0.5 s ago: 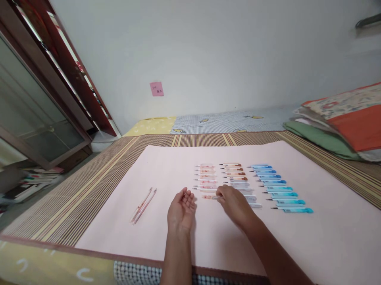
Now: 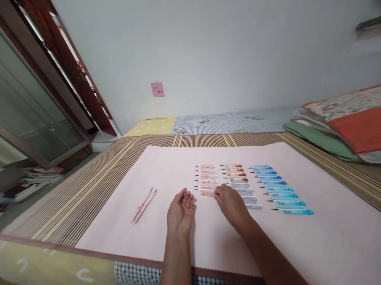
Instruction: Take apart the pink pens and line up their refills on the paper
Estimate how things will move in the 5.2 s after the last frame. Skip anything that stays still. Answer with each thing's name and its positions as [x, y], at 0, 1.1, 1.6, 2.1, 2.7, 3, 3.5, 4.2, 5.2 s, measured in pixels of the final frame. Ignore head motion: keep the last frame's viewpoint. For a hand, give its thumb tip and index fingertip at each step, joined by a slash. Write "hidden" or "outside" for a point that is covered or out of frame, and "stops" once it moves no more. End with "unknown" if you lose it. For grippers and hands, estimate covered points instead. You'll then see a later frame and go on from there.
left hand: [186, 191]/[184, 189] [194, 198]/[197, 192] [194, 196]/[196, 192] [193, 194]/[196, 192] [193, 194]/[197, 192] [193, 194]/[197, 192] [191, 193]/[194, 192] [192, 194]/[196, 192] [166, 192]/[166, 190]
right hand: [218, 196]/[217, 199] [223, 195]/[221, 199] [223, 194]/[222, 199] [223, 194]/[222, 199] [224, 192]/[222, 198] [222, 195]/[221, 197] [226, 188]/[224, 190] [221, 195]/[220, 198] [227, 178]/[224, 181]

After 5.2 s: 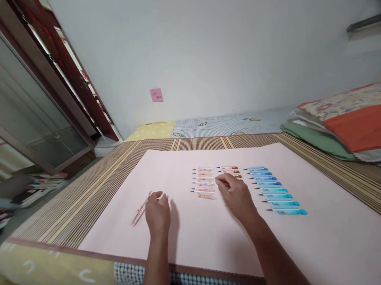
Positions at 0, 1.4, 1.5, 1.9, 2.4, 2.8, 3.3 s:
left hand: [164, 195]/[164, 194] [198, 208]/[195, 194] [197, 207]/[195, 193] [197, 206]/[196, 194] stops
right hand: [220, 181]/[217, 183] [212, 215]/[208, 207] stops

